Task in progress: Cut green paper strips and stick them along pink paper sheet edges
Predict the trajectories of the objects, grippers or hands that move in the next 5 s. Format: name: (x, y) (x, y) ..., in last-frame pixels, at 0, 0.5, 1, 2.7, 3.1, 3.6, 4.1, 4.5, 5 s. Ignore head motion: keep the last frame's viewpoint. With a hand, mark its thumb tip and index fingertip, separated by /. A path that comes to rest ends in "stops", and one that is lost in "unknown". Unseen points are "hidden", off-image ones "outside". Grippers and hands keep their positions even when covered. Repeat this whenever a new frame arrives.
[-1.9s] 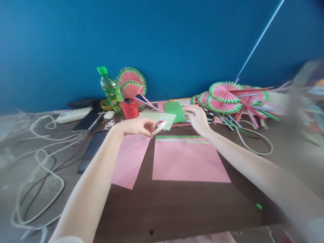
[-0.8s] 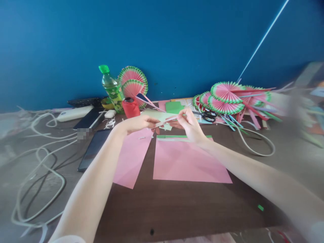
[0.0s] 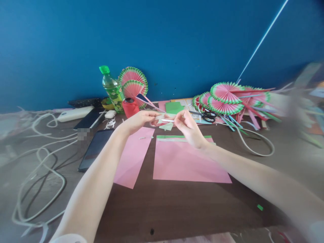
roll of double-sided tape: (157, 123) (162, 120) (160, 119) (136, 135) stops
pale green paper strip: (183, 140) (183, 140) (183, 140) (183, 140) (179, 140) (174, 142) stops
long piece of white tape: hidden hidden (169, 117) (166, 118) (166, 121) (166, 123) (169, 125) (176, 135) (179, 138)
left hand: (158, 120)/(165, 120) (159, 116)/(165, 116) (158, 118)/(167, 116) (166, 131)/(162, 132) (161, 143)/(158, 140) (154, 121)/(156, 124) (159, 129)/(161, 130) (162, 137)/(165, 139) (166, 139)/(169, 142)
right hand: (175, 118)/(177, 123) (179, 112)/(184, 118) (175, 118)/(178, 122) (177, 111)/(182, 115) (175, 113)/(180, 117) (174, 119)/(175, 122) (175, 120)/(180, 124) (183, 136)/(189, 136) (191, 138)/(193, 141)

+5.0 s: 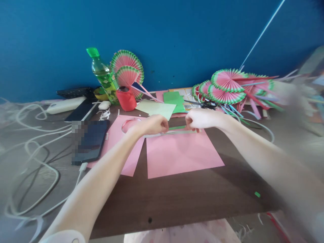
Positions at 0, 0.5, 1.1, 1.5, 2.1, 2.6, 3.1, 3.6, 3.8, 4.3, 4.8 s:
pale green paper strip: (172, 132) (173, 132) (173, 132) (173, 132) (173, 132) (173, 133) (171, 133) (164, 137) (163, 137) (164, 136) (165, 135)
left hand: (163, 130)/(167, 133) (165, 132)/(166, 134) (163, 132)/(167, 135) (163, 133)/(165, 135) (162, 133)/(165, 136) (163, 134)/(162, 134) (164, 134)/(161, 134) (167, 125)/(171, 125) (179, 127)/(180, 132) (180, 125)/(179, 132) (147, 123)/(140, 126)
right hand: (189, 129)/(191, 132) (191, 129)/(192, 133) (191, 130)/(192, 133) (192, 129)/(192, 133) (184, 136)/(190, 133) (192, 131)/(199, 130) (189, 136)/(191, 132) (188, 131)/(186, 130) (187, 128)/(183, 129) (188, 126)/(182, 128) (189, 131)/(189, 134)

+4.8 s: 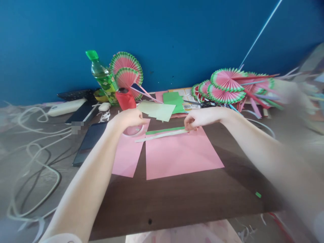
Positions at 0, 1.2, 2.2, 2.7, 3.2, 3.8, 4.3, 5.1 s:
roll of double-sided tape: (133, 128) (165, 115) (167, 117) (167, 117) (167, 117) stops
left hand: (147, 124)/(140, 127) (168, 119)/(174, 108) (172, 116)/(175, 115) (175, 117)/(173, 116) (173, 112)/(171, 117) (171, 112)/(172, 116) (169, 112)/(171, 118) (167, 110)/(170, 114)
right hand: (189, 131)/(189, 134) (168, 115)/(159, 109) (173, 111)/(170, 103) (170, 111)/(174, 110) (169, 112)/(173, 112) (169, 111)/(173, 110) (172, 112)/(172, 113) (173, 112)/(174, 116)

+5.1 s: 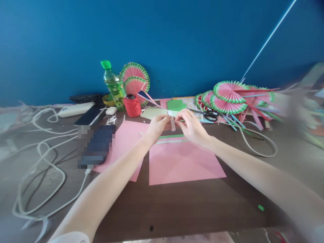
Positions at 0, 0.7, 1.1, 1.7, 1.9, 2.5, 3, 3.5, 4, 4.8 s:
roll of double-sided tape: (172, 122) (174, 122) (172, 120) (170, 119) (165, 121) (162, 121) (158, 119) (162, 121) stops
black-handled scissors: (208, 115) (208, 115) (208, 115) (208, 115) (208, 115) (206, 113) (209, 109) (200, 120) stops
left hand: (172, 117)/(175, 121) (177, 121)/(178, 121) (176, 121)/(175, 118) (173, 121)/(172, 120) (170, 120)/(169, 119) (170, 122)/(171, 120) (165, 120)/(165, 118) (169, 123)/(169, 122) (169, 124)/(170, 124) (170, 123)/(171, 120)
right hand: (178, 120)/(178, 123) (177, 118)/(179, 120) (178, 114)/(180, 116) (178, 112)/(181, 115) (181, 110)/(185, 110) (209, 117)/(205, 112) (210, 112)/(205, 109) (205, 125)/(196, 125) stops

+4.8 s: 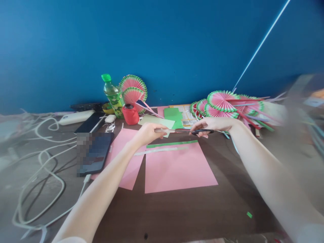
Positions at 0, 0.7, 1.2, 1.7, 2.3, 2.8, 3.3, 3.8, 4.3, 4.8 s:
roll of double-sided tape: (159, 130) (161, 131) (161, 131) (160, 131) (160, 132) (162, 133) (155, 127) (162, 124) (167, 128) (170, 130)
black-handled scissors: (192, 131) (190, 131) (189, 132) (189, 132) (189, 132) (195, 131) (212, 120) (201, 126) (205, 129) (205, 129)
left hand: (166, 133)/(167, 129) (166, 134)/(169, 131) (166, 134)/(170, 132) (166, 133)/(169, 132) (167, 135)/(169, 134) (166, 134)/(170, 135) (158, 128)/(162, 125) (166, 128)/(167, 125) (173, 131)/(170, 128) (176, 130)/(173, 132)
right hand: (197, 136)/(189, 135) (194, 137)/(187, 136) (194, 136)/(188, 135) (193, 137)/(188, 135) (193, 136)/(189, 134) (199, 137)/(194, 135) (207, 125)/(209, 125) (205, 126)/(202, 125) (172, 125)/(168, 121) (171, 127)/(171, 125)

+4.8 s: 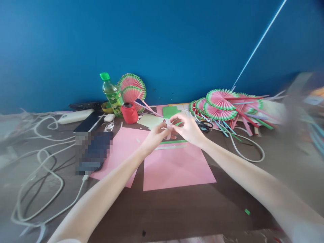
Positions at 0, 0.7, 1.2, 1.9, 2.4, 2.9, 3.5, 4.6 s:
roll of double-sided tape: (168, 128) (164, 129) (166, 129) (167, 130) (168, 133) (142, 133) hidden (139, 135)
short piece of white tape: hidden hidden hidden (170, 128) (167, 126) (166, 128) (166, 130) (185, 142)
left hand: (174, 128)/(172, 130) (163, 122)/(167, 125) (166, 128)/(170, 132) (166, 128)/(169, 133) (163, 128)/(163, 133) (144, 135)/(141, 139) (165, 132)/(164, 135) (183, 143)/(182, 145)
right hand: (170, 125)/(169, 124) (168, 127)/(168, 129) (170, 123)/(172, 124) (169, 126)/(172, 125) (171, 126)/(172, 127) (170, 125)/(170, 127) (167, 128)/(170, 131) (185, 145)/(191, 145)

